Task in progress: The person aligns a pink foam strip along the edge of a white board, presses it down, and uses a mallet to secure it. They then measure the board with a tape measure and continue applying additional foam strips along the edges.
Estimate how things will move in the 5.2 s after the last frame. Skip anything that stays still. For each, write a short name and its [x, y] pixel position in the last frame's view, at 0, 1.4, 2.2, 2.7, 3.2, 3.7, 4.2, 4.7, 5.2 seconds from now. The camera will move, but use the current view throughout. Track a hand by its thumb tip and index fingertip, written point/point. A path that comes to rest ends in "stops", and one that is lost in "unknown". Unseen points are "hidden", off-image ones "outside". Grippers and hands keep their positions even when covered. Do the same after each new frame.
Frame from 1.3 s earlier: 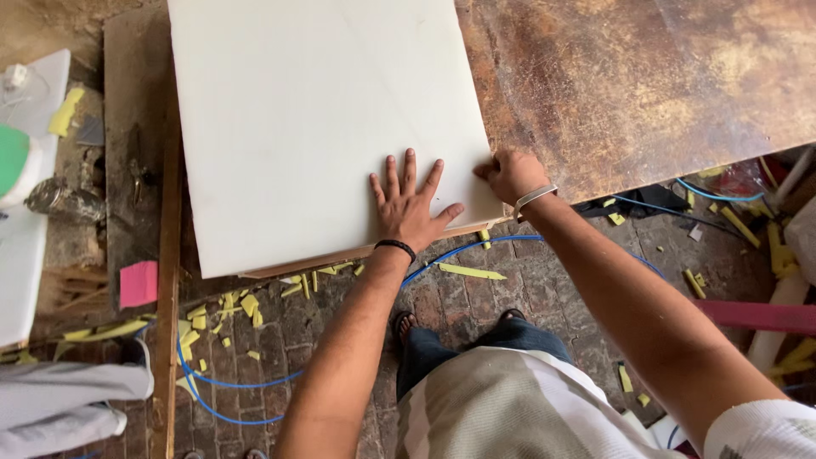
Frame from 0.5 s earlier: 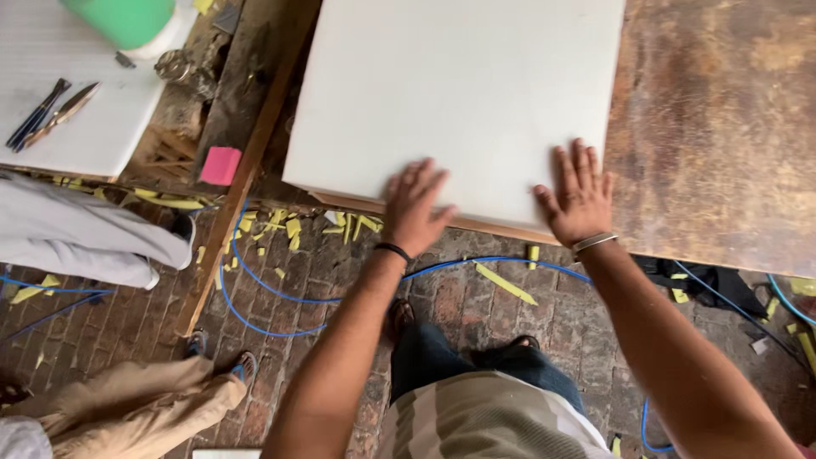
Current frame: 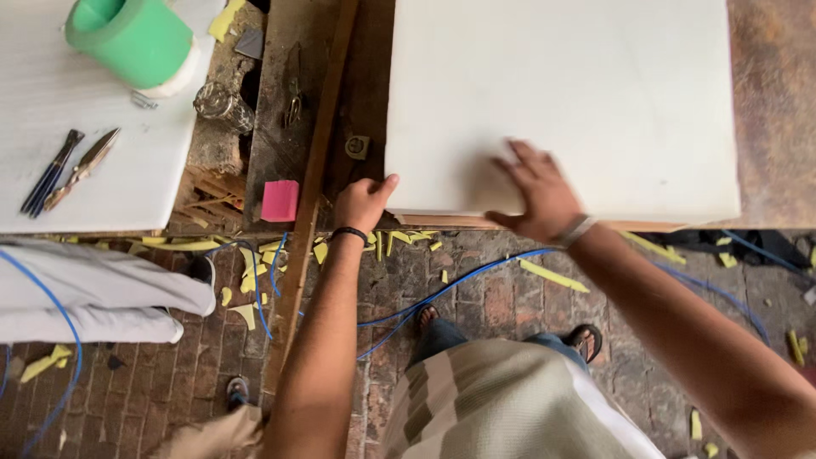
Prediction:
white foam-covered board with pink edge strip: [558, 57] [551, 56] [538, 63] [548, 52] [538, 40] [560, 32] [594, 63] [568, 41] [574, 11]
left hand: [394, 180]/[382, 197] [408, 199]/[392, 212] [531, 207]/[533, 157] [639, 202]/[650, 145] [660, 209]/[668, 153] [429, 164]/[381, 132] [492, 247]/[483, 203] [447, 112]/[433, 122] [471, 84]/[444, 91]
right hand: [485, 217]/[493, 152] [407, 192]/[405, 153] [524, 174]/[551, 129] [670, 148]/[702, 110] [657, 168]/[676, 131] [619, 166]/[656, 122] [629, 144]/[679, 112] [464, 33]/outside outside

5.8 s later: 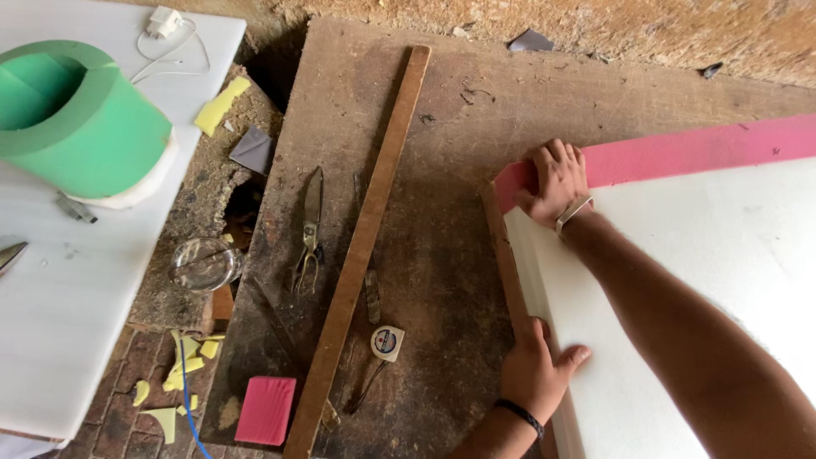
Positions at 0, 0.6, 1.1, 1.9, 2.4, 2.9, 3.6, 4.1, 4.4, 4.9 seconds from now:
white foam-covered board with pink edge strip: [727, 319] [743, 323] [738, 325] [783, 416] [799, 400] outside [670, 373] [667, 348] [675, 344] [697, 341]
left hand: [589, 350]/[546, 330] [579, 347]/[546, 350] [563, 350]/[551, 363] [508, 427]/[499, 429] outside outside outside/[429, 426] [695, 384]/[652, 321] [769, 335]/[717, 273] [782, 315]/[786, 251]
right hand: [523, 194]/[532, 155] [503, 209]/[525, 147] [659, 224]/[679, 185] [543, 365]/[561, 294] outside/[555, 394] outside/[605, 422] outside outside outside/[814, 424] outside/[799, 256]

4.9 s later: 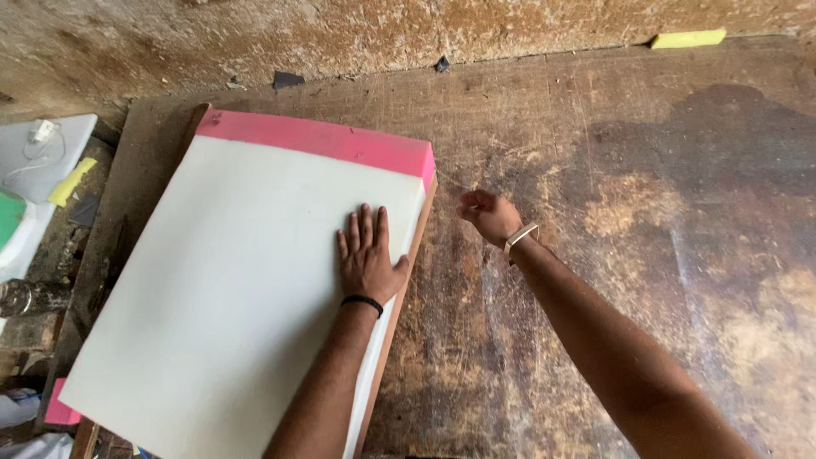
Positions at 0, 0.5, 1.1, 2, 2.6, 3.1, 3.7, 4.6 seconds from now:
white foam-covered board with pink edge strip: [255, 287] [260, 268] [256, 268] [263, 268] [241, 275] [254, 289] [245, 294] [259, 303]
left hand: [403, 256]/[379, 205] [411, 251]/[381, 209] [413, 215]/[390, 178] [304, 247]/[283, 224] [367, 305]/[335, 270] [361, 352]/[341, 309] [372, 426]/[345, 368] [381, 432]/[351, 384]
right hand: [460, 212]/[460, 203] [405, 156]/[412, 156] [410, 160]/[416, 164] [367, 175]/[375, 144] [361, 185]/[368, 154] [321, 277]/[324, 227] [289, 395]/[293, 330] outside/[267, 422]

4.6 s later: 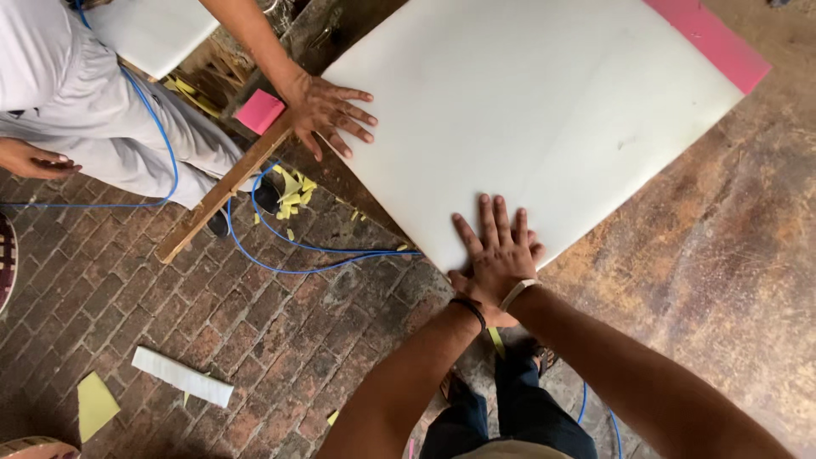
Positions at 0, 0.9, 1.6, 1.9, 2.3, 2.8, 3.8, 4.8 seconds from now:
white foam-covered board with pink edge strip: [529, 108] [545, 85] [529, 107] [517, 85] [499, 103] [515, 76] [512, 84] [549, 144]
left hand: [544, 293]/[542, 238] [500, 234]/[491, 176] [455, 213]/[455, 157] [445, 214]/[461, 174] [434, 204]/[450, 161] [368, 100]/[372, 51] [452, 223]/[470, 166] [423, 199]/[413, 144]
right hand: [450, 281]/[457, 217] [407, 237]/[413, 175] [366, 184]/[389, 126] [356, 180]/[379, 123] [441, 155]/[487, 140] [482, 229]/[556, 230] [499, 216]/[564, 219] [651, 264]/[621, 284]

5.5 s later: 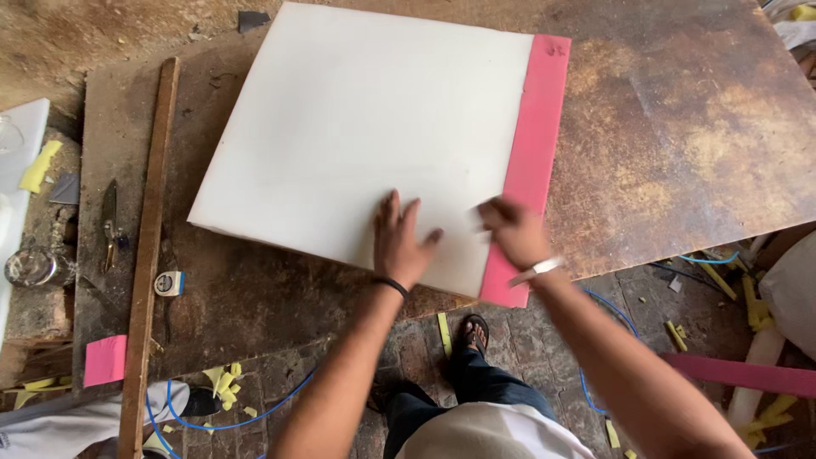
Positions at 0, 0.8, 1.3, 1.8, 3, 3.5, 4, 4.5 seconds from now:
white foam-covered board with pink edge strip: [389, 153] [329, 193] [284, 230] [300, 203] [287, 197] [288, 206] [284, 211] [294, 216]
left hand: [440, 230]/[416, 201] [355, 375]/[352, 303] [280, 259]/[258, 221] [360, 296]/[326, 247] [264, 327]/[233, 298] [262, 341]/[232, 314] [254, 349]/[235, 316] [295, 329]/[257, 300]
right hand: [483, 207]/[479, 203] [392, 319]/[399, 354] [336, 205]/[342, 168] [341, 262]/[341, 220] [393, 257]/[389, 209] [378, 260]/[391, 208] [273, 353]/[271, 347] [421, 323]/[410, 317]

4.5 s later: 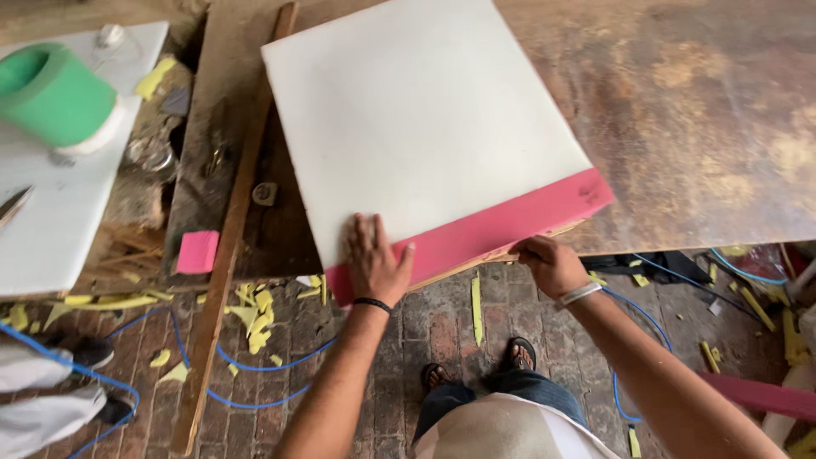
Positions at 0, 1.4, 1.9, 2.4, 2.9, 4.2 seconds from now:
white foam-covered board with pink edge strip: [427, 140] [423, 121] [433, 123] [429, 127] [428, 122] [483, 115]
left hand: [410, 243]/[377, 214] [553, 195]/[533, 156] [532, 197]/[519, 173] [469, 234]/[440, 203] [461, 243]/[447, 196] [532, 287]/[513, 236]
right hand: [527, 255]/[516, 250] [543, 188]/[533, 147] [515, 180]/[513, 150] [457, 235]/[455, 192] [455, 229]/[454, 184] [546, 147]/[548, 113]

